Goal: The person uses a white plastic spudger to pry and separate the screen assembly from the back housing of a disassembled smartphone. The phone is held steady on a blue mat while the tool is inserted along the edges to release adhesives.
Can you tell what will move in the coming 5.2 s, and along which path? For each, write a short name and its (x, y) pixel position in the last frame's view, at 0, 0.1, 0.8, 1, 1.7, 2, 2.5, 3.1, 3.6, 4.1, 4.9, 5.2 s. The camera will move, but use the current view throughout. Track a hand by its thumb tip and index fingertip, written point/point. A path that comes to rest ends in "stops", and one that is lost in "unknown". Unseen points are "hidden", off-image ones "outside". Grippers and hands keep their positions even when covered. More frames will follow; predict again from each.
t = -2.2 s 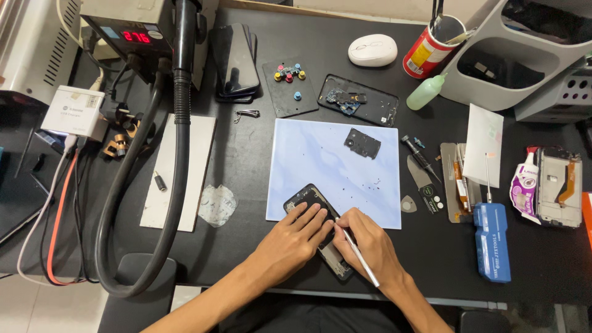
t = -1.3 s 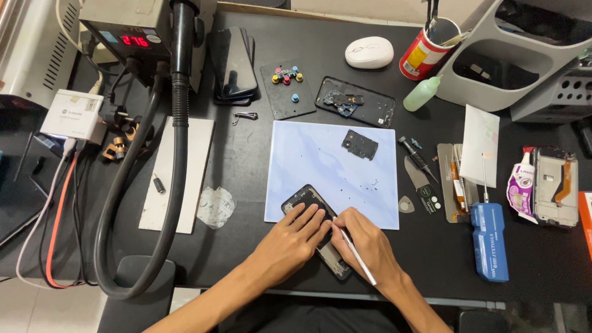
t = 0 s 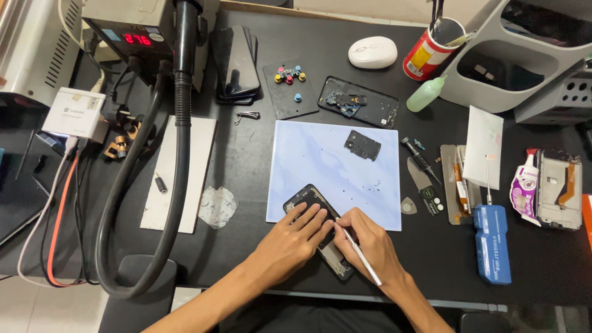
black phone frame with metal plate: (320, 232) (320, 232) (320, 232) (318, 233) (318, 232) (319, 232) (319, 233) (332, 231) (337, 238) stops
white-handled spudger tool: (359, 253) (358, 253) (359, 255) (358, 256) (355, 247) (357, 253) (355, 245) (364, 226) (376, 222) (375, 226) (368, 229) (375, 227)
left hand: (312, 242)/(326, 220) (312, 242)/(326, 219) (310, 242)/(326, 219) (310, 243)/(325, 219) (310, 240)/(324, 218) (309, 243)/(324, 219) (311, 242)/(324, 220) (318, 244)/(339, 225) (319, 255)/(346, 236) (320, 254)/(344, 239) stops
right hand: (337, 229)/(342, 224) (336, 228)/(342, 224) (337, 230)/(341, 227) (335, 231)/(340, 225) (332, 225)/(336, 221) (334, 229)/(337, 225) (334, 223)/(336, 217) (337, 218)/(343, 198) (350, 209)/(348, 213) (349, 212)/(349, 212) (347, 217)/(355, 213) (360, 213)/(365, 213)

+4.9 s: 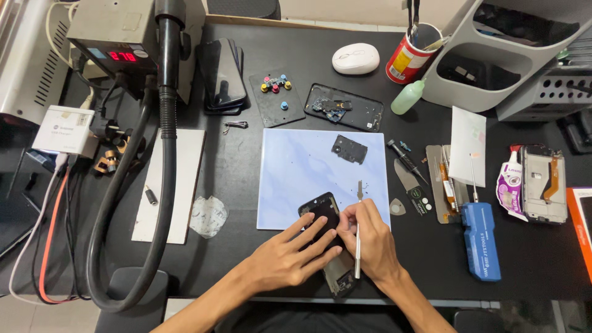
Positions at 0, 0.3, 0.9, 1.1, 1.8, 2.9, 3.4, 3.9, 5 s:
black phone frame with metal plate: (329, 244) (329, 244) (329, 242) (329, 245) (331, 245) (330, 245) (328, 243) (327, 240) (318, 235)
white-handled spudger tool: (359, 231) (366, 228) (369, 230) (364, 232) (360, 232) (370, 227) (361, 227) (364, 227) (355, 246)
left hand: (315, 261)/(338, 246) (315, 261)/(338, 245) (311, 257)/(337, 244) (314, 259)/(339, 247) (316, 258)/(340, 246) (309, 255)/(335, 243) (308, 253)/(333, 240) (309, 248)/(331, 228) (308, 244)/(327, 223)
right hand: (338, 220)/(347, 216) (351, 215)/(356, 215) (344, 219)/(348, 210) (342, 218)/(345, 218) (341, 216)/(343, 219) (345, 217)/(355, 219) (341, 220)/(345, 217) (345, 219)/(347, 218) (335, 226)/(341, 223)

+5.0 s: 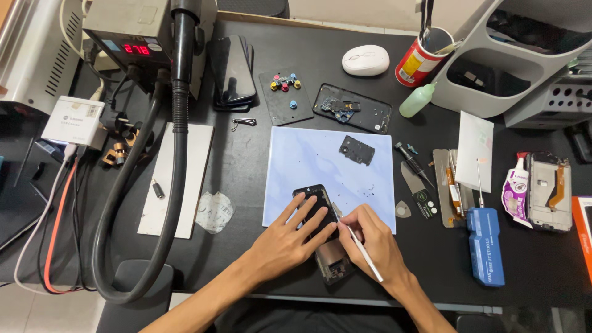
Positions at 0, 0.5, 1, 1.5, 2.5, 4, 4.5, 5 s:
black phone frame with metal plate: (323, 234) (322, 233) (322, 233) (321, 233) (326, 233) (332, 244) (330, 242) (328, 239)
white-handled spudger tool: (360, 246) (358, 246) (356, 248) (355, 251) (375, 242) (361, 249) stops
left hand: (313, 243)/(332, 222) (310, 243)/(332, 223) (311, 245)/(333, 223) (310, 245)/(333, 222) (310, 246)/(333, 223) (318, 251)/(335, 234) (316, 251)/(336, 231) (315, 249)/(336, 228)
right hand: (340, 226)/(346, 223) (341, 227)/(348, 223) (338, 229)/(348, 227) (342, 232)/(348, 227) (367, 217)/(356, 219) (342, 230)/(350, 228) stops

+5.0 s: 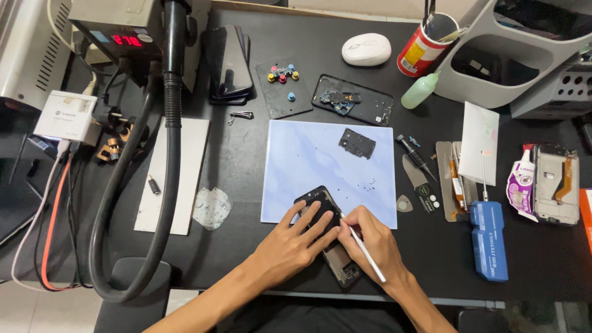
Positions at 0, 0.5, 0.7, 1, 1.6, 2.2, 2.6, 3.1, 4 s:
white-handled spudger tool: (362, 246) (362, 250) (369, 261) (359, 245) (368, 254) (359, 239) (362, 244) (354, 235) (360, 242)
right hand: (341, 226)/(351, 227) (343, 228)/(352, 228) (346, 236)/(354, 235) (340, 223)/(349, 223) (347, 232)/(355, 231) (340, 219)/(349, 220) (342, 225)/(351, 222) (337, 217)/(344, 216) (337, 221)/(346, 220)

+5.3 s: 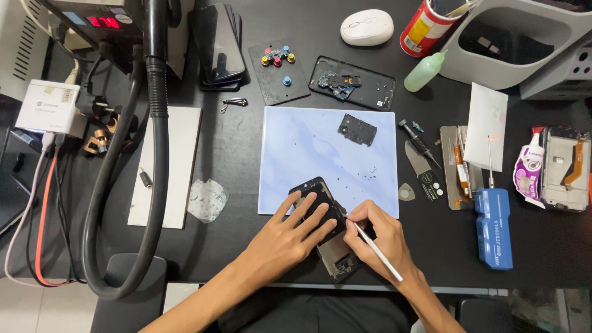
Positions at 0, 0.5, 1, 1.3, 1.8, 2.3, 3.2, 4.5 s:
white-handled spudger tool: (372, 245) (371, 250) (365, 253) (364, 251) (365, 244) (364, 244) (364, 246) (356, 225)
left hand: (308, 241)/(334, 219) (306, 238)/(334, 217) (309, 240)/(332, 216) (310, 240)/(332, 216) (305, 235)/(329, 214) stops
right hand: (347, 226)/(355, 221) (348, 229)/(354, 225) (343, 230)/(350, 224) (342, 227)/(349, 223) (347, 226)/(351, 215) (346, 227)/(348, 216) (344, 227)/(347, 216) (337, 209)/(339, 196)

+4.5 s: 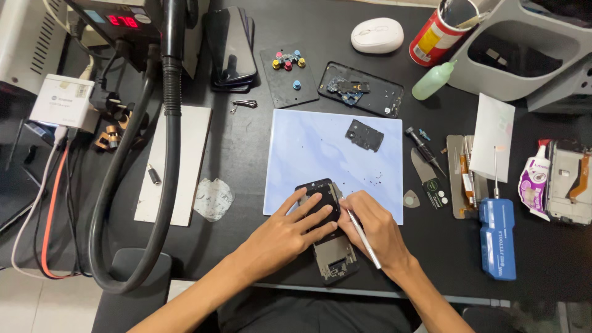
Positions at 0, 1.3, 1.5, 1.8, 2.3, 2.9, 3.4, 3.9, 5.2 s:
black phone frame with metal plate: (327, 231) (325, 233) (324, 234) (324, 234) (338, 253) (343, 263) (344, 263) (344, 264) (347, 271)
white-handled spudger tool: (360, 231) (359, 229) (365, 229) (369, 222) (377, 214) (364, 222) (365, 222) (366, 218) (398, 211)
left hand: (308, 237)/(333, 220) (300, 241)/(333, 227) (298, 243)/(331, 230) (295, 239)/(331, 228) (314, 258)/(346, 246) (320, 262)/(351, 252) (324, 269)/(352, 254) (327, 271)/(353, 257) (326, 274)/(357, 267)
right hand: (342, 214)/(344, 201) (341, 212)/(344, 204) (345, 211)/(347, 205) (347, 210)/(345, 201) (347, 206)/(348, 194) (351, 210)/(351, 202) (351, 208)/(354, 203) (352, 204)/(354, 202) (382, 185)/(387, 196)

